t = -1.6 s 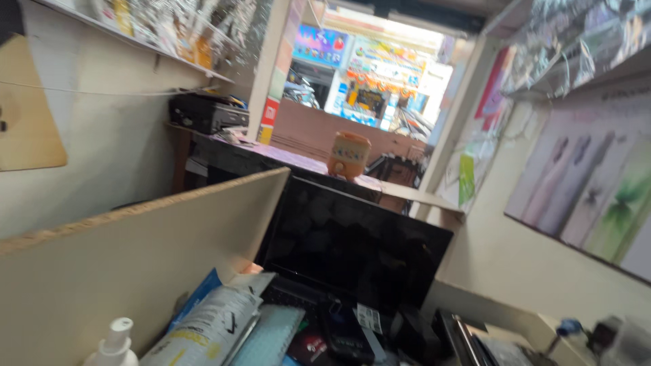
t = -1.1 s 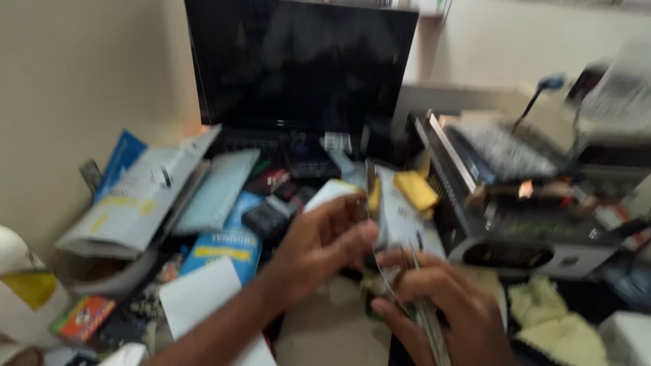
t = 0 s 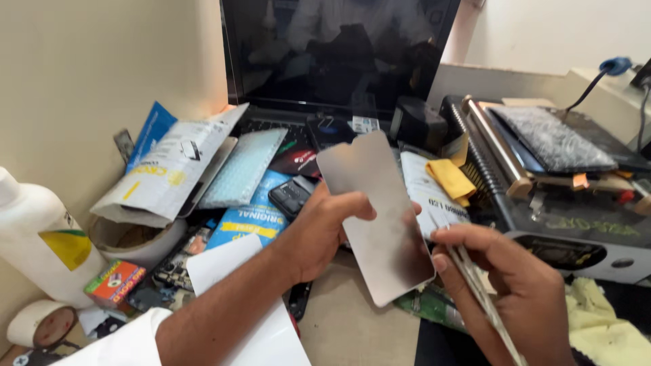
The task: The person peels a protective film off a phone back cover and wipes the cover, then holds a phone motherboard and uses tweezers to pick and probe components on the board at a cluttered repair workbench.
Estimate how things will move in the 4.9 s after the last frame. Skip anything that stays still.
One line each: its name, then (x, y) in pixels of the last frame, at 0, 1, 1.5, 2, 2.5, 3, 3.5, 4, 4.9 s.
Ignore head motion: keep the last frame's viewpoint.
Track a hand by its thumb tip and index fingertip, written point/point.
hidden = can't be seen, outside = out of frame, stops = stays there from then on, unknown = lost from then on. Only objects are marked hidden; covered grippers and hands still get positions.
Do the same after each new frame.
silver phone-shaped panel: (375, 218) (385, 214) (374, 207) (375, 216) (385, 229) (394, 236) (404, 244) (403, 247) (382, 231)
metal tweezers: (478, 290) (474, 270) (459, 252) (427, 216) (431, 254) (441, 258) (450, 244) (463, 247) (446, 271)
left hand: (366, 210)/(397, 187) (379, 203)/(401, 181) (370, 198)/(381, 176) (374, 205)/(368, 152) (381, 211)/(396, 178) (397, 221)/(410, 199) (412, 249)/(416, 235) (411, 244)/(414, 235) (388, 222)/(401, 216)
right hand: (438, 265)/(445, 237) (440, 260)/(438, 240) (445, 268)/(440, 223) (434, 267)/(431, 214) (436, 273)/(432, 244) (424, 271)/(438, 254) (438, 260)/(439, 250) (445, 256)/(446, 257) (434, 269)/(439, 248)

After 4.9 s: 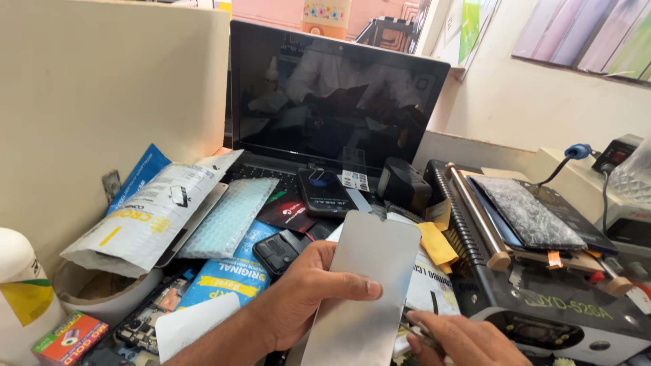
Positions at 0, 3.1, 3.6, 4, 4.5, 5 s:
silver phone-shaped panel: (364, 297) hidden hidden hidden (373, 296) (386, 299)
metal tweezers: (427, 339) hidden hidden hidden (474, 333) (474, 337)

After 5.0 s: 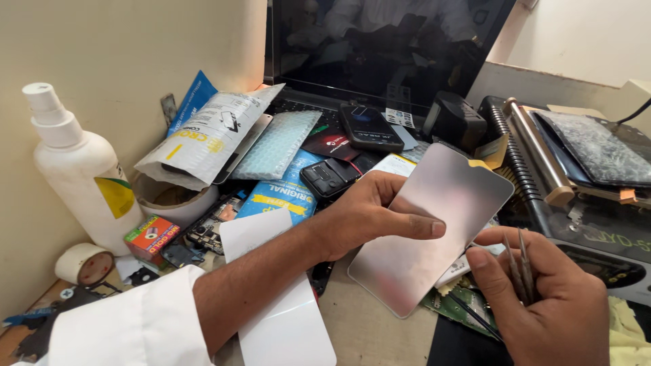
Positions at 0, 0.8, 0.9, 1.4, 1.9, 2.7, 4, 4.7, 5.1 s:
silver phone-shaped panel: (431, 230) (409, 225) (410, 226) (415, 225) (414, 223) (417, 227) (417, 224) (413, 229) (413, 228)
metal tweezers: (521, 272) (500, 254) (494, 252) (490, 267) (483, 256) (475, 252) (496, 271) (504, 265) (501, 262)
left hand: (437, 232)/(445, 219) (420, 208)/(430, 204) (420, 208)/(430, 205) (424, 214)/(430, 212) (427, 214)/(434, 210) stops
right hand: (480, 256)/(481, 244) (502, 246)/(491, 240) (499, 244)/(485, 237) (466, 255)/(474, 243) (470, 264)/(477, 237) (478, 255)/(474, 249) (466, 267)/(479, 257) (477, 260)/(490, 246) (477, 258)/(488, 246)

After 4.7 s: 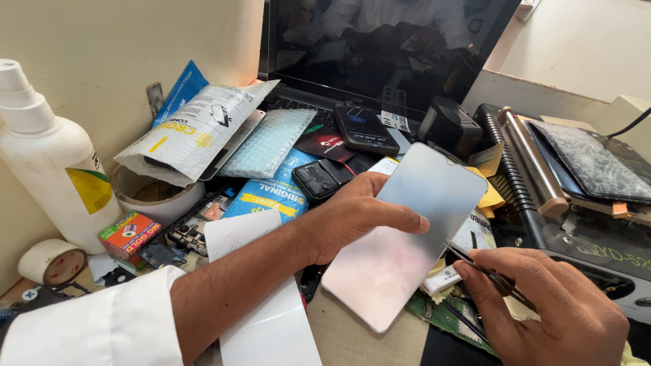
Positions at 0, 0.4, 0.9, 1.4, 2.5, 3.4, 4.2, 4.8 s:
silver phone-shaped panel: (405, 237) (404, 235) (404, 238) (402, 240) (401, 242) (406, 241) (403, 246) (402, 251)
metal tweezers: (494, 277) (491, 273) (491, 279) (491, 285) (488, 279) (473, 267) (472, 272) (483, 289)
left hand: (420, 224)/(429, 216) (419, 224)/(427, 218) (420, 226)/(428, 219) (414, 229)/(424, 224) (415, 230)/(424, 227) (414, 229)/(425, 227) (413, 233)/(426, 229) (415, 238)/(424, 229)
right hand: (467, 270)/(481, 256) (468, 268)/(479, 256) (469, 266)/(478, 256) (462, 278)/(472, 268) (459, 273)/(470, 261) (463, 271)/(466, 254) (459, 273)/(466, 259) (452, 281)/(459, 270)

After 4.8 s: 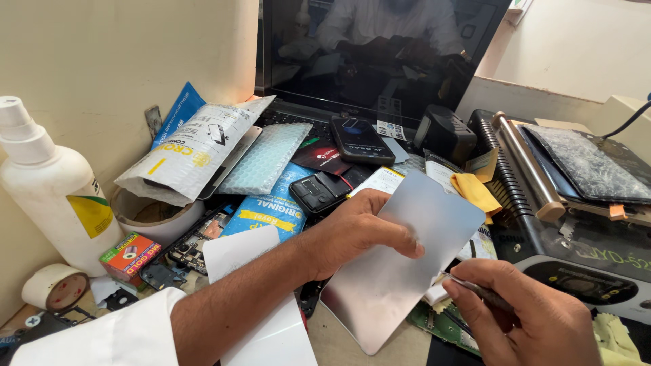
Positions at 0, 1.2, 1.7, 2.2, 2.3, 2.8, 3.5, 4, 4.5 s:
silver phone-shaped panel: (402, 261) (388, 310) (387, 311) (382, 314) (381, 313) (379, 315) (386, 298) (396, 253) (405, 250)
metal tweezers: (486, 296) hidden hidden hidden hidden (459, 311) (463, 310) hidden hidden
left hand: (413, 248)/(422, 238) (426, 260)/(440, 250) (426, 260)/(440, 251) (426, 259)/(436, 253) (426, 259)/(436, 253) (424, 259)/(436, 253) (421, 252)/(438, 233) (393, 211)/(408, 167) (406, 229)/(415, 175)
right hand: (454, 289)/(461, 277) (460, 289)/(461, 278) (456, 287)/(454, 281) (448, 292)/(451, 291) (442, 295)/(447, 296) (420, 310)/(435, 304) (423, 308)/(442, 295) (412, 315)/(439, 293) (419, 311)/(417, 295)

